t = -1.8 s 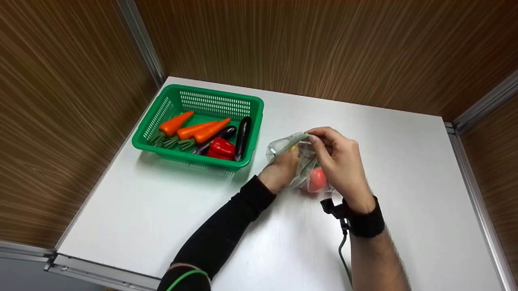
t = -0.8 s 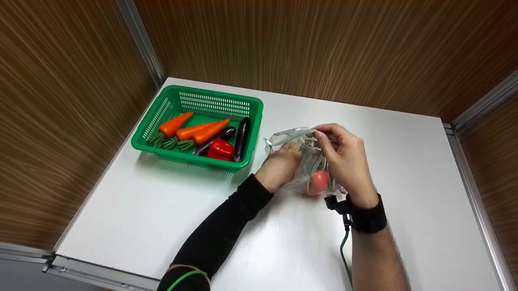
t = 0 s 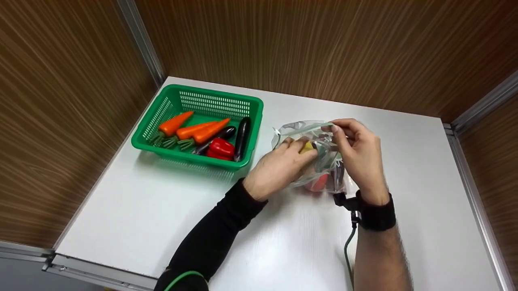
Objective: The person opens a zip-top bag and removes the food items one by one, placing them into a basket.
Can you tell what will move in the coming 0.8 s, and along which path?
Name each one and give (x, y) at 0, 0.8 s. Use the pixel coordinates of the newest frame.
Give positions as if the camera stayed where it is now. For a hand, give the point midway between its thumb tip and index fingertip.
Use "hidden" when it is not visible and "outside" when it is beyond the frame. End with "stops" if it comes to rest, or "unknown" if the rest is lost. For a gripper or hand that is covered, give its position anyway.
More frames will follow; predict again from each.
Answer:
round yellow fruit: (306, 148) (289, 135)
left hand: (313, 157) (297, 148)
right hand: (335, 124) (347, 120)

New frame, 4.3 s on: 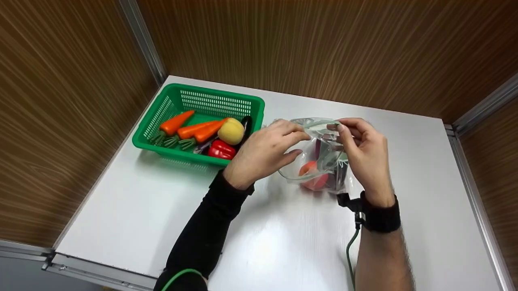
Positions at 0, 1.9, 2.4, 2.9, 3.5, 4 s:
clear zip-top bag: hidden (308, 166) (308, 166) (311, 162) (318, 155) hidden
red apple: (313, 175) hidden hidden (318, 181) (306, 160) hidden

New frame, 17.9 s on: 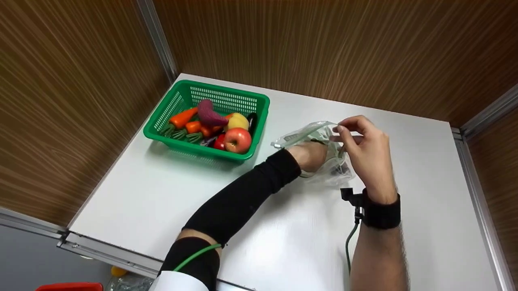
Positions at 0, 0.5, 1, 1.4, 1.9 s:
dark purple eggplant: (337, 167) (332, 163) (327, 159) (324, 155) (308, 134)

